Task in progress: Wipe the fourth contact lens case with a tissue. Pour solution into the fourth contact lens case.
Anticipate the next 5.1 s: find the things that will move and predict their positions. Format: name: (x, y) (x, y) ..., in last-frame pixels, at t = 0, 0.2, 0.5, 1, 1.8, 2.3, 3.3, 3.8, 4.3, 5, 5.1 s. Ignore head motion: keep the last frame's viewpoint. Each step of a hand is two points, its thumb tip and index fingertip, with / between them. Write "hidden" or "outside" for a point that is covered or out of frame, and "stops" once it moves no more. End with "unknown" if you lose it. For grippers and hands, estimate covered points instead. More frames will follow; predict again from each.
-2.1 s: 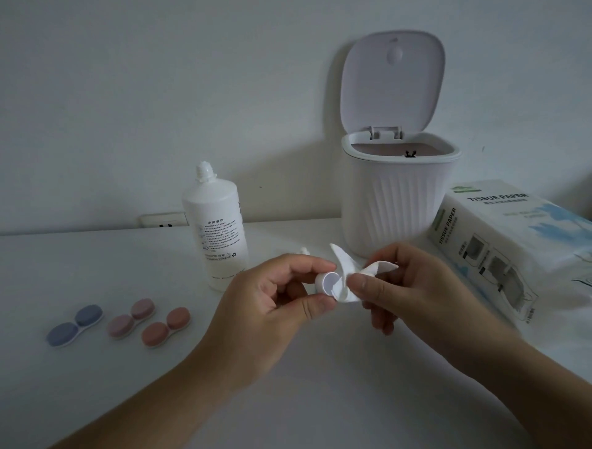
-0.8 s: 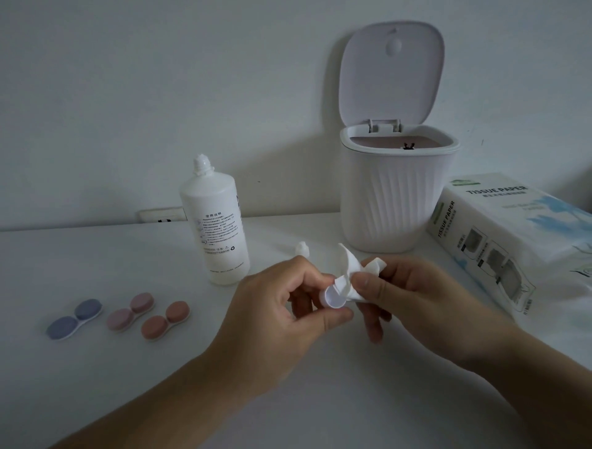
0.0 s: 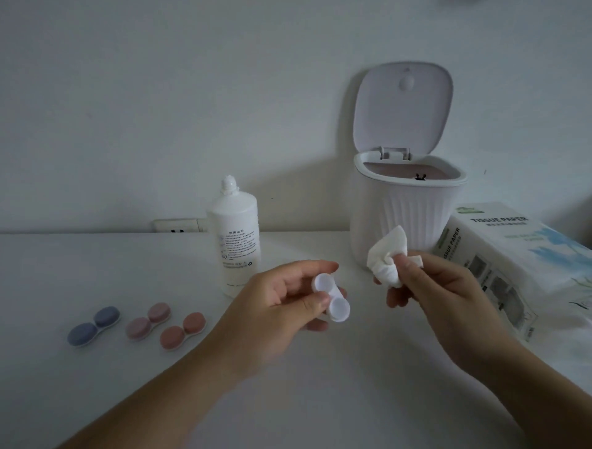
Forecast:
white contact lens case base: (331, 297) (321, 298) (315, 281) (325, 289) (324, 297) (333, 288) (335, 286) (339, 282) (337, 288) stops
crumpled white tissue: (388, 257) (360, 249) (337, 266) (348, 284) (347, 300) (355, 271) hidden hidden hidden hidden hidden
white solution bottle: (235, 241) (235, 241) (235, 241) (235, 241) (235, 241) (235, 241) (235, 241) (235, 241) (239, 242) (255, 250) (257, 252)
left hand: (323, 296)/(337, 267) (324, 298)/(341, 260) (325, 287)/(316, 276) (330, 305)/(329, 274) (334, 309)/(333, 283) (343, 300)/(332, 283) (331, 287)/(329, 271) (207, 197)/(188, 167) (247, 254)/(236, 220) (260, 281)/(260, 223) (256, 283)/(260, 226)
right hand: (405, 258)/(381, 288) (372, 243)/(352, 268) (354, 262)/(334, 288) (342, 272)/(347, 309) (335, 292)/(355, 326) (360, 263)/(352, 292) (343, 294)/(334, 286) (345, 288)/(338, 269) (345, 300)/(336, 279) (346, 304)/(335, 282) (347, 306)/(334, 283)

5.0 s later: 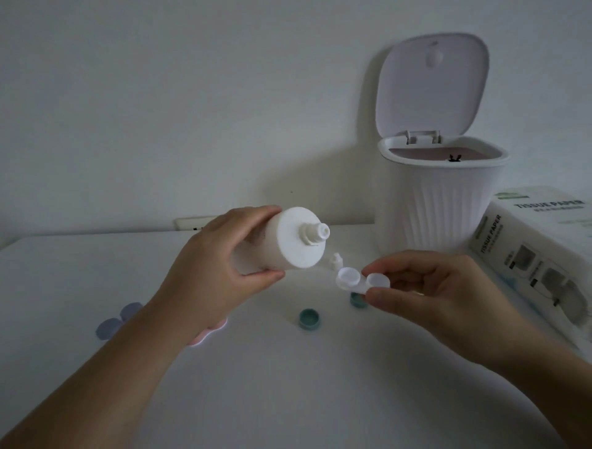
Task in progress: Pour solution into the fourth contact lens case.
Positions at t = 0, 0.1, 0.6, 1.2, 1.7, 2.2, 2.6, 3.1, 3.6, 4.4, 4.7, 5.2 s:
white contact lens case base: (363, 280) (363, 281) (361, 287) (361, 288) (360, 291) (359, 291) (358, 292) (359, 291) (358, 291) (359, 288) stops
left hand: (280, 276)/(279, 215) (277, 277)/(279, 218) (276, 276)/(285, 227) (271, 266)/(287, 223) (266, 257)/(288, 219) (265, 253)/(288, 222) (261, 250)/(288, 221) (261, 248)/(287, 222) (261, 249)/(286, 222) (261, 252)/(286, 220) (262, 254)/(282, 217) (278, 270)/(280, 215)
right hand: (374, 299)/(361, 275) (375, 300)/(360, 275) (370, 302)/(361, 287) (363, 303)/(360, 285) (362, 306)/(360, 287) (359, 306)/(359, 289) (359, 306)/(357, 288) (359, 304)/(357, 288) (358, 303)/(358, 289) (360, 300)/(359, 289) (361, 298)/(360, 286) (362, 297)/(359, 281)

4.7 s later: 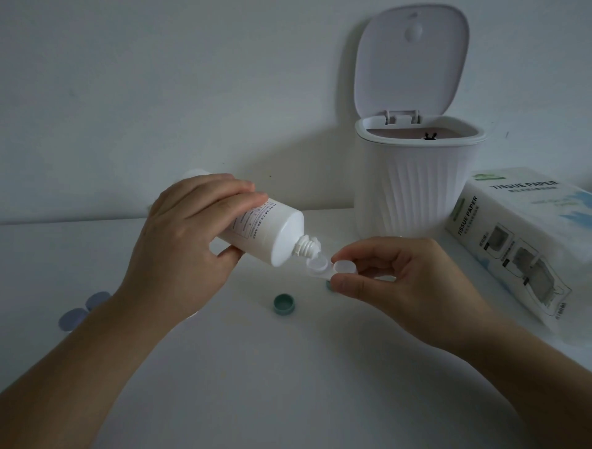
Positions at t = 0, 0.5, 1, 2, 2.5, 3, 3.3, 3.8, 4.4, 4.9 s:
white contact lens case base: (331, 268) (329, 268) (333, 284) (330, 321) (327, 318) (316, 318) (317, 315) (333, 279) stops
white solution bottle: (248, 221) (251, 227) (246, 223) (251, 227) (254, 229) (255, 230) (254, 231) (254, 241) (254, 238) (251, 234)
left hand: (234, 239)/(253, 199) (251, 255)/(251, 198) (256, 259)/(245, 197) (260, 263)/(252, 202) (260, 264)/(253, 203) (261, 265)/(255, 206) (259, 266)/(255, 205) (255, 271)/(260, 213) (247, 255)/(257, 211) (240, 242)/(255, 207)
right hand: (332, 281)/(331, 269) (334, 280)/(332, 264) (339, 295)/(339, 280) (338, 323)/(324, 302) (340, 310)/(346, 305) (322, 341)/(314, 303) (327, 330)/(322, 313) (345, 289)/(339, 281) stops

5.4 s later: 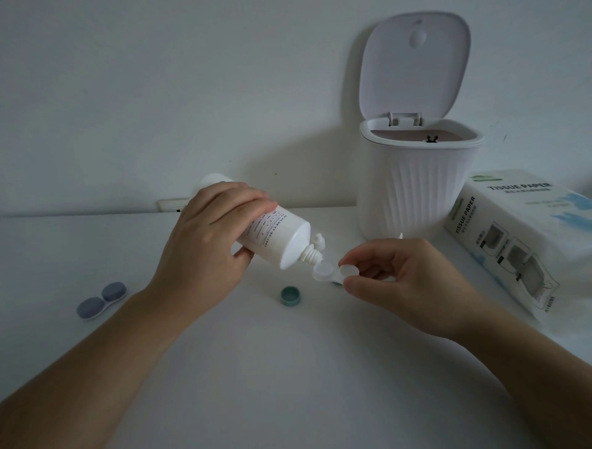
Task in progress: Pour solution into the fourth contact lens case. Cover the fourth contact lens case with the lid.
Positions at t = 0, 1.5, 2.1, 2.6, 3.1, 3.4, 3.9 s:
white contact lens case base: (336, 272) (337, 268) (338, 266) (335, 266) (334, 267) (329, 274) (323, 271)
white solution bottle: (258, 226) (260, 227) (246, 210) (242, 214) (240, 203) stops
left hand: (246, 233)/(264, 203) (252, 239)/(263, 200) (261, 229)/(236, 185) (255, 220)/(237, 194) (305, 265)/(301, 230) (321, 294)/(322, 257) (317, 282)/(316, 266)
right hand: (345, 282)/(341, 273) (346, 277)/(341, 268) (348, 275)/(340, 261) (347, 277)/(338, 257) (347, 276)/(336, 260) (342, 284)/(333, 266) (355, 257)/(343, 245)

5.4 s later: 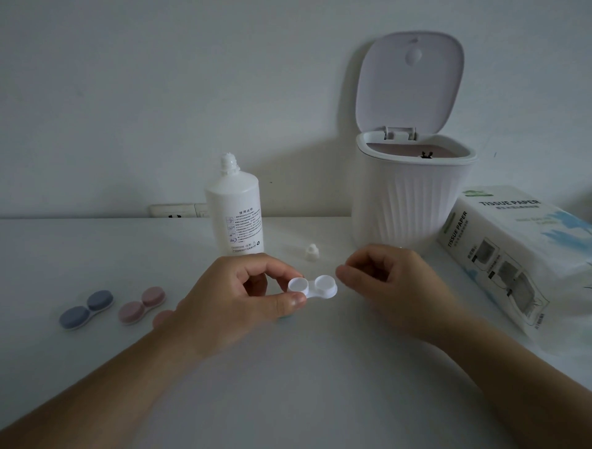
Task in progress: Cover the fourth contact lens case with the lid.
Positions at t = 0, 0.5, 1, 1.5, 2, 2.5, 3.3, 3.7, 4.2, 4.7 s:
white contact lens case base: (313, 287) (316, 293) (312, 290) (315, 290) (317, 291) (318, 291) (320, 292) (317, 291) (324, 286) (326, 283)
green lens case lid: hidden (342, 269) (328, 287) (329, 288) (331, 287) (333, 288) (334, 289) (331, 289) (337, 284) (339, 282)
green lens case lid: (283, 312) (283, 312) (283, 312) (283, 312) (283, 312) (283, 312) (283, 312) (283, 312) (283, 312) (276, 282)
left hand: (303, 301)/(306, 281) (308, 307)/(309, 289) (305, 300)/(306, 282) (307, 301)/(309, 283) (310, 300)/(311, 283) (311, 300)/(312, 284) (312, 301)/(313, 284) (309, 300)/(308, 283) (298, 324)/(304, 287) (286, 286)/(293, 266)
right hand: (340, 269)/(346, 278) (343, 278)/(343, 264) (332, 296)/(312, 266) (326, 310)/(315, 259) (334, 304)/(316, 259) (323, 310)/(327, 279) (326, 312)/(332, 278) (330, 306)/(321, 284) (329, 298)/(327, 274) (338, 295)/(329, 273)

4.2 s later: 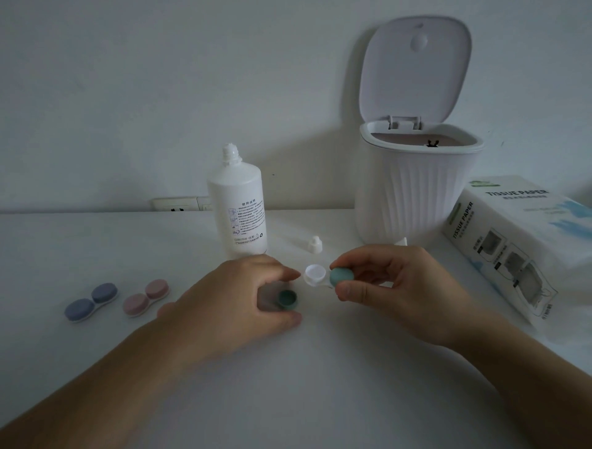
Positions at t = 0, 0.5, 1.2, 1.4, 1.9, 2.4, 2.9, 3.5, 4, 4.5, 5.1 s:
green lens case lid: (287, 298) (280, 272) (309, 265) (310, 269) stops
left hand: (302, 316)/(308, 279) (290, 278)/(297, 258) (321, 277)/(304, 261) (320, 281)/(304, 263) (313, 280)/(313, 263) (312, 284)/(315, 265) (317, 288)/(314, 261) (316, 287)/(313, 262) (319, 293)/(322, 263) (318, 294)/(317, 242) (312, 288)/(316, 240)

